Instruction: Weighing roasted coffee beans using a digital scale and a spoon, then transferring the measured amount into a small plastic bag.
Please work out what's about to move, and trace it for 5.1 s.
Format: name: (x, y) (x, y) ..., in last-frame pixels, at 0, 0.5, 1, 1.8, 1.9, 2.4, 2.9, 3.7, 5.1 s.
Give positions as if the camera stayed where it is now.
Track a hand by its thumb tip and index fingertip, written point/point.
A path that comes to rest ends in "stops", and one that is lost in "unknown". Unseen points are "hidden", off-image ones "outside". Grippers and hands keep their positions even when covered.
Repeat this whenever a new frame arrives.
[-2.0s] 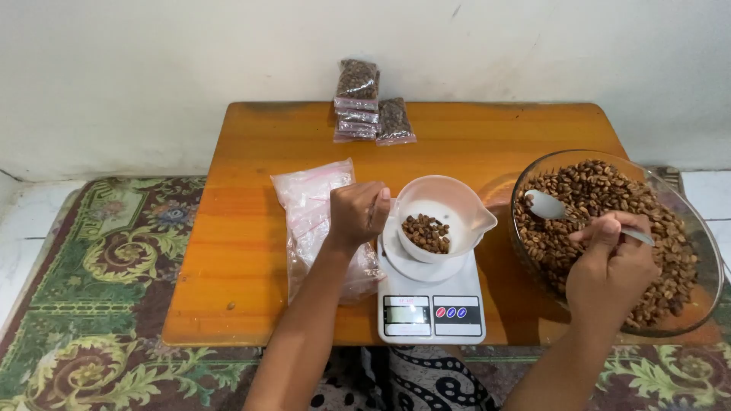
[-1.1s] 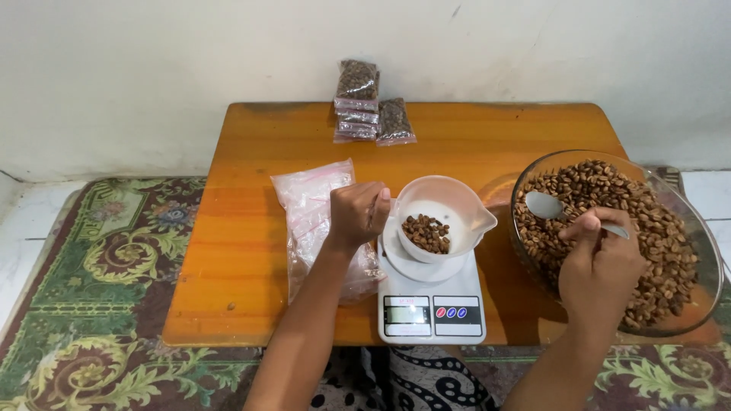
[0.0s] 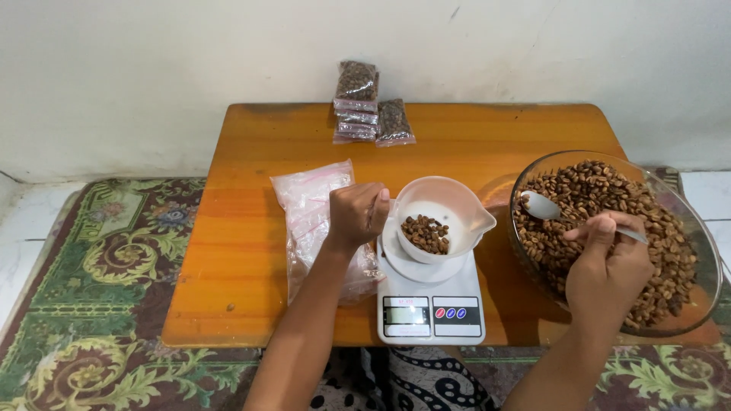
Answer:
metal spoon: (580, 218) (582, 224) (603, 215) (586, 217) (588, 218) (586, 218) (581, 219) (594, 221) (582, 219)
right hand: (609, 212)/(596, 220) (617, 249)/(608, 244) (611, 224)/(592, 238) (618, 215)/(590, 236) (622, 216)/(583, 242) (621, 231)/(606, 232) (613, 214)/(595, 220) (636, 221)/(608, 229) (614, 214)/(592, 224)

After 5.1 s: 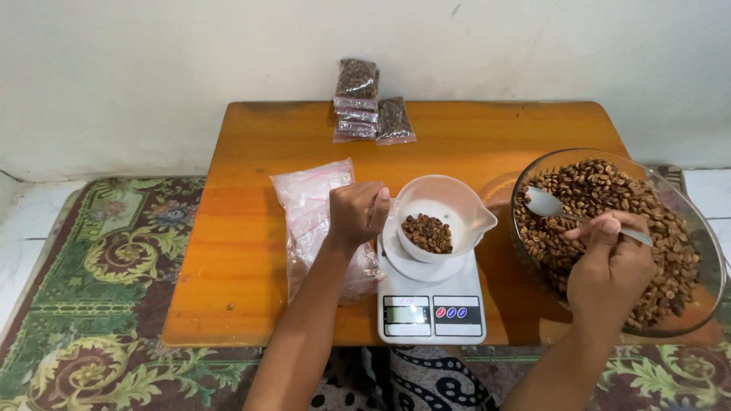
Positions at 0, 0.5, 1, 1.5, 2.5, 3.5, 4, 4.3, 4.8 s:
metal spoon: (584, 218) (601, 222) (595, 219) (585, 219) (572, 222) (600, 217) (598, 217) (605, 220) (599, 221)
right hand: (616, 214)/(594, 224) (646, 230)/(617, 232) (630, 216)/(608, 225) (612, 214)/(596, 221) (607, 235)/(595, 237) (619, 215)/(599, 215) (632, 216)/(609, 215) (639, 219)/(615, 220) (635, 218)/(610, 221)

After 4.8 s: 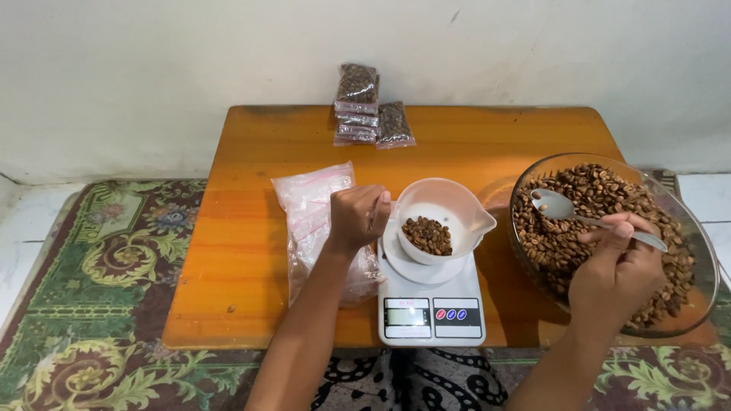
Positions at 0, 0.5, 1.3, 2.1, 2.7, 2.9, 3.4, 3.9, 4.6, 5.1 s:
metal spoon: (595, 221) (597, 224) (590, 213) (590, 219) (579, 217) (575, 216) (586, 220) (579, 221) (584, 221) (574, 216)
right hand: (630, 218)/(606, 222) (634, 219)/(613, 221) (612, 212)/(603, 217) (627, 217)/(605, 225) (606, 215)/(596, 218) (595, 214)/(580, 221) (616, 219)/(581, 246) (608, 216)/(593, 223) (621, 239)/(610, 239) (592, 210)/(581, 218)

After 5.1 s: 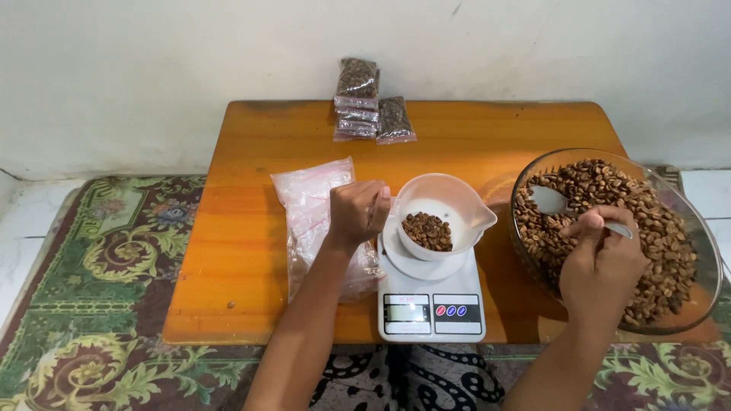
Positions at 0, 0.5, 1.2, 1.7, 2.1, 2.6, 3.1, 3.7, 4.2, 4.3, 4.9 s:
metal spoon: (579, 212) (591, 218) (584, 215) (583, 217) (584, 219) (591, 221) (600, 223) (586, 217) (596, 222) (599, 223) (603, 225)
right hand: (597, 207)/(586, 215) (626, 214)/(599, 228) (612, 211)/(599, 218) (610, 211)/(598, 218) (612, 214)/(594, 221) (624, 217)/(602, 227) (647, 234)/(623, 235) (607, 212)/(597, 218) (629, 215)/(599, 231) (629, 215)/(610, 226) (643, 220)/(616, 226)

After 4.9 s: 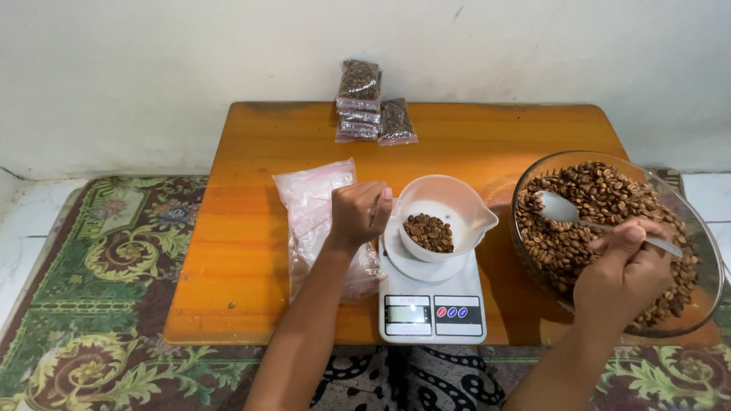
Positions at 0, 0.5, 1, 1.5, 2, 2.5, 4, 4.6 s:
metal spoon: (604, 226) (602, 218) (580, 217) (588, 220) (582, 219) (594, 222) (591, 214) (586, 218)
right hand: (644, 221)/(617, 227) (630, 220)/(610, 227) (603, 212)/(585, 222) (625, 216)/(594, 232) (605, 212)/(592, 221) (627, 215)/(599, 231) (616, 216)/(594, 228) (618, 216)/(599, 222)

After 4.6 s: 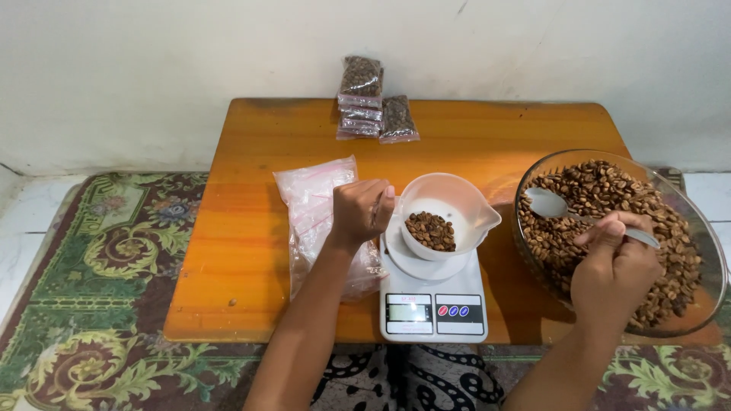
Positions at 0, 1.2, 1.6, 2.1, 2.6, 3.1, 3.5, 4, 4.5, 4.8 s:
metal spoon: (588, 218) (590, 219) (587, 222) (602, 227) (596, 226) (590, 220) (600, 223) (583, 222) (593, 217) (591, 219)
right hand: (620, 216)/(601, 222) (621, 216)/(594, 237) (618, 216)/(590, 234) (650, 224)/(618, 233) (636, 240)/(621, 242) (622, 213)/(598, 227) (638, 220)/(606, 236) (616, 246)/(608, 243) (615, 210)/(609, 216) (623, 214)/(606, 222)

